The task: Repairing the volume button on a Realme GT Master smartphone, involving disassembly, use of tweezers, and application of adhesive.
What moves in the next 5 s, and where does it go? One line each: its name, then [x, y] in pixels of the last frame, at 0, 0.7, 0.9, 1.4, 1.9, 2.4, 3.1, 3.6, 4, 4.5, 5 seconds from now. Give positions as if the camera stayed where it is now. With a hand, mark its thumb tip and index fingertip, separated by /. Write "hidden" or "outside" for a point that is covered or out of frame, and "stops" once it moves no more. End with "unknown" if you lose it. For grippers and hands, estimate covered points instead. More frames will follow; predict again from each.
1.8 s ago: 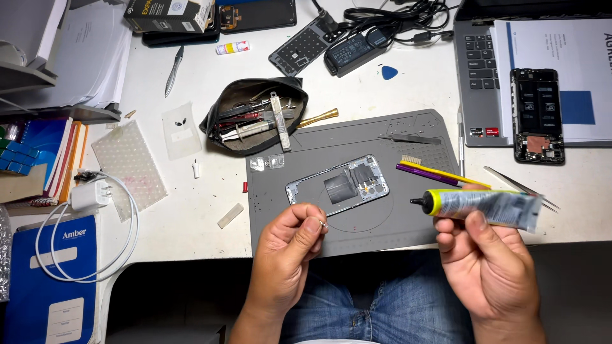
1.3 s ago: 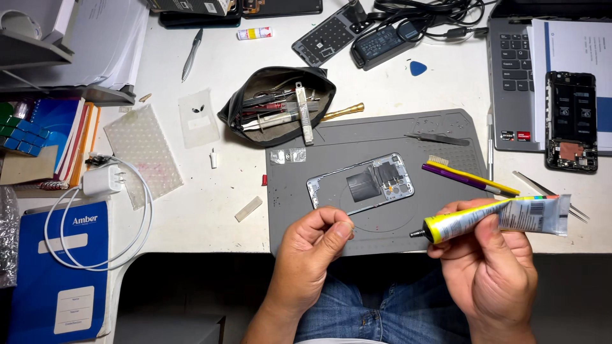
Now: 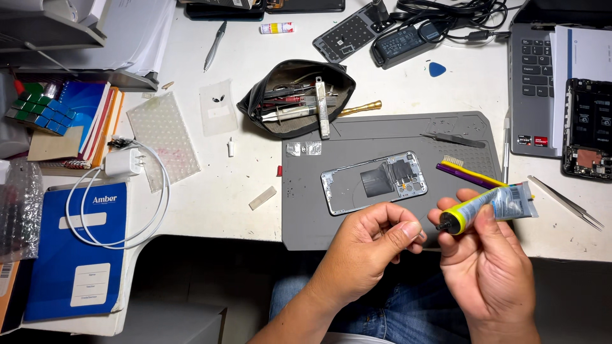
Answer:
silver and yellow glue tube: [488, 206] [527, 232] [521, 229] [500, 214] [496, 213] [514, 225] [508, 215] [516, 218] [511, 217] [523, 215] [525, 223]
tiny volume button piece: [421, 239] [418, 234] [418, 233] [420, 236] [419, 238] [420, 234] [429, 239] [433, 242] [432, 241] [423, 237] [425, 238]
left hand: [417, 226]/[417, 232] [414, 225]/[416, 233] [416, 225]/[416, 231] [418, 227]/[417, 234] [418, 228]/[418, 234] [419, 224]/[417, 231] [425, 229]/[427, 237] [430, 232]/[430, 241] [429, 232]/[430, 240] [422, 228]/[422, 236] [421, 228]/[423, 236]
right hand: [484, 209]/[461, 195] [495, 229]/[488, 213] [489, 226]/[479, 213] [479, 215]/[466, 207] [477, 223]/[471, 206] [482, 230]/[486, 207] [478, 218]/[461, 214] [477, 218]/[461, 214] [470, 217]/[454, 215] [482, 224]/[482, 204] [468, 227]/[460, 217]

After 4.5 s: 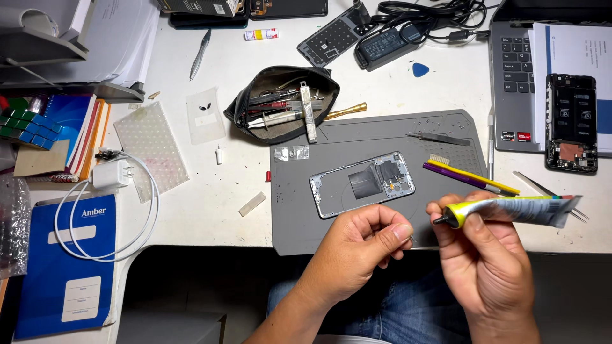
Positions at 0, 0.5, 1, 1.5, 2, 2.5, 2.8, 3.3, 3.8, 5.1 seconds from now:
silver and yellow glue tube: [508, 210] [508, 218] [494, 210] [494, 212] [492, 210] [492, 209] [506, 216] [503, 216] [508, 223] [497, 223]
right hand: [469, 221]/[468, 201] [454, 225]/[446, 215] [454, 219]/[440, 213] [453, 219]/[443, 212] [453, 217]/[444, 210] [453, 214]/[443, 209] [455, 216]/[448, 209] [449, 217]/[443, 210] [447, 219]/[445, 216] [438, 219]/[436, 218]

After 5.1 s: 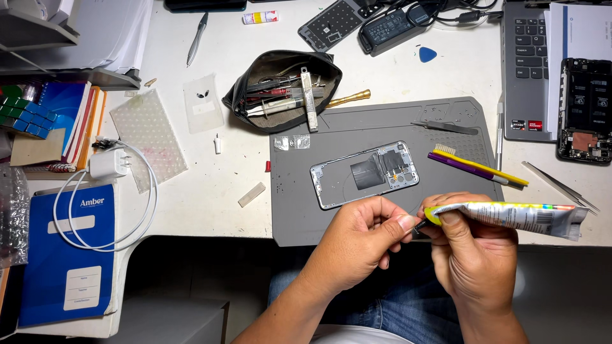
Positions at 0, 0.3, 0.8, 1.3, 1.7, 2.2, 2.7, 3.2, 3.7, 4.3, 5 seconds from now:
silver and yellow glue tube: [505, 216] [503, 215] [502, 215] [502, 216] [503, 217] [504, 217] [506, 219] [506, 223] [513, 229] [509, 234] [538, 238]
right hand: [443, 211]/[441, 210] [441, 210]/[439, 209] [440, 210]/[439, 208] [441, 210]/[439, 209] [441, 210]/[439, 209] [443, 210]/[440, 210] [442, 210]/[443, 209] [441, 209]/[442, 211] [444, 209]/[445, 213] [439, 211]/[443, 215] [475, 212]/[480, 214]

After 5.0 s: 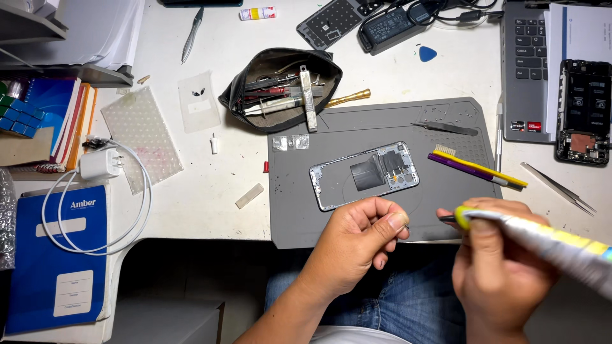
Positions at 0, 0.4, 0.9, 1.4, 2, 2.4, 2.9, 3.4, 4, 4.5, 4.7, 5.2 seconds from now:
silver and yellow glue tube: [540, 241] outside [463, 102] [376, 69] [375, 77] stops
straight silver tweezers: [558, 187] [558, 187] hidden hidden [576, 174] [584, 176] [456, 210] [415, 210] stops
tiny volume button piece: [406, 226] [401, 226] [360, 233] [353, 234] [372, 234] [365, 238] [350, 227] stops
left hand: [405, 216]/[406, 224] [397, 217]/[399, 223] [354, 222]/[358, 232] [348, 226]/[351, 234] [366, 225]/[370, 234] [359, 228]/[363, 237] [344, 220]/[350, 227] stops
right hand: [477, 214]/[481, 216] outside [482, 116]/[459, 111] [393, 72]/[391, 66] [577, 179]/[568, 168] [584, 195]/[578, 182] [431, 225]/[439, 212] [408, 221]/[410, 215] stops

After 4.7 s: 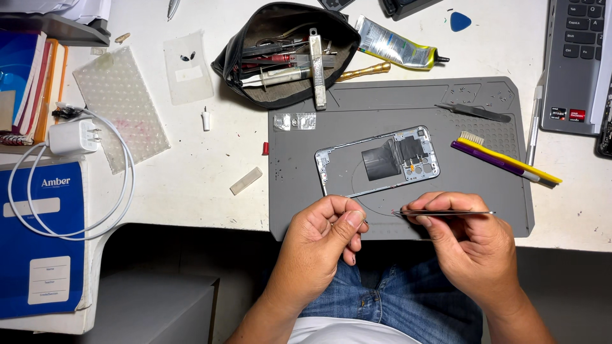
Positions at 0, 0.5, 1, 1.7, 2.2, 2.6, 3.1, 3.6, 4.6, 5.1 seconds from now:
straight silver tweezers: [446, 212] [447, 213] [474, 213] [455, 219] [450, 217] stops
tiny volume button piece: [366, 222] [366, 221] [377, 213] [382, 204] stops
left hand: [358, 213]/[365, 220] [358, 212]/[365, 219] [367, 206]/[374, 210] [372, 200]/[377, 203] stops
right hand: [426, 218]/[430, 210] [426, 216]/[429, 210] [441, 216]/[459, 209] [422, 217]/[445, 210] [421, 218]/[443, 211] stops

